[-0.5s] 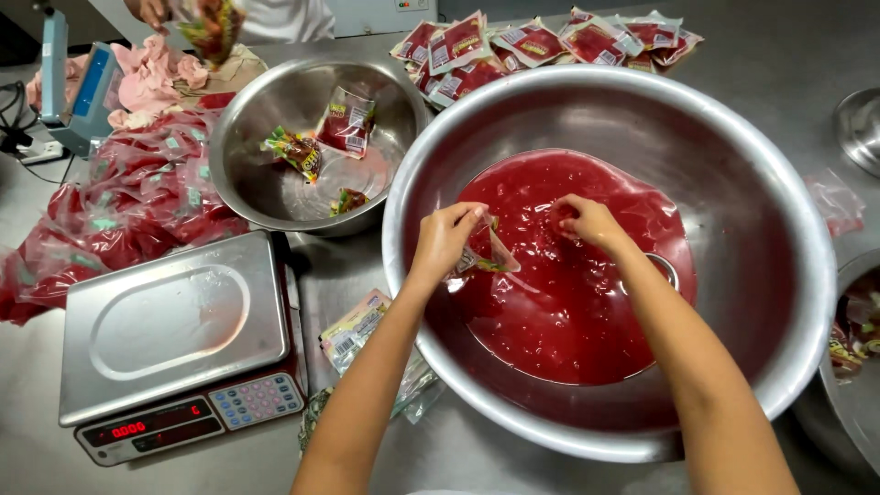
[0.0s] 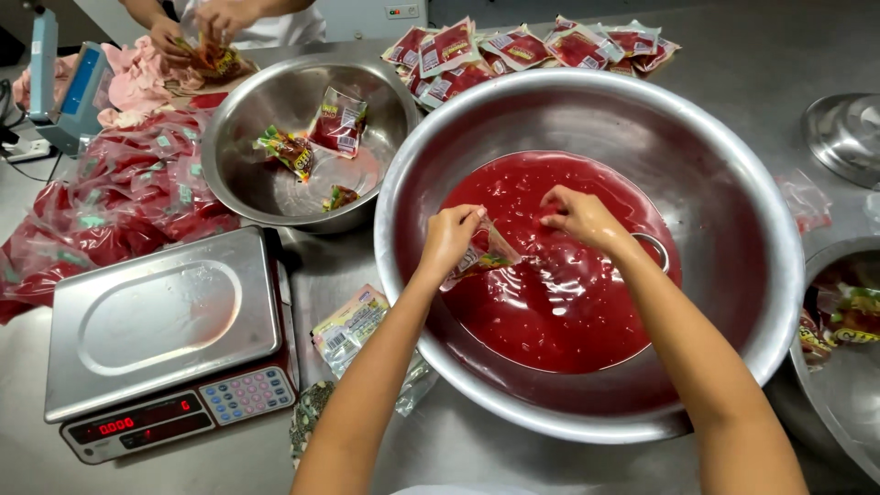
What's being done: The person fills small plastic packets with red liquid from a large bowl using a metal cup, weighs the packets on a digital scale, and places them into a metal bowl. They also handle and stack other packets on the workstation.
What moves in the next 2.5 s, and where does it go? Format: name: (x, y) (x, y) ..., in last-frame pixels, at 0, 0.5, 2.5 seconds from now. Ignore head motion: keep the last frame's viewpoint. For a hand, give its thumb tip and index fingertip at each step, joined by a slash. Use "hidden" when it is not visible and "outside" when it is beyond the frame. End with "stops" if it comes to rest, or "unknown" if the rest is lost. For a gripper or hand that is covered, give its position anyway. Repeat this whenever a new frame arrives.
small printed plastic packet of red liquid: (481, 252) (475, 247) (136, 315)
left hand: (484, 209)/(487, 208) (474, 204)/(479, 203) (169, 273)/(169, 275)
right hand: (541, 224)/(540, 205) (483, 236)/(476, 222) (601, 228)/(607, 224)

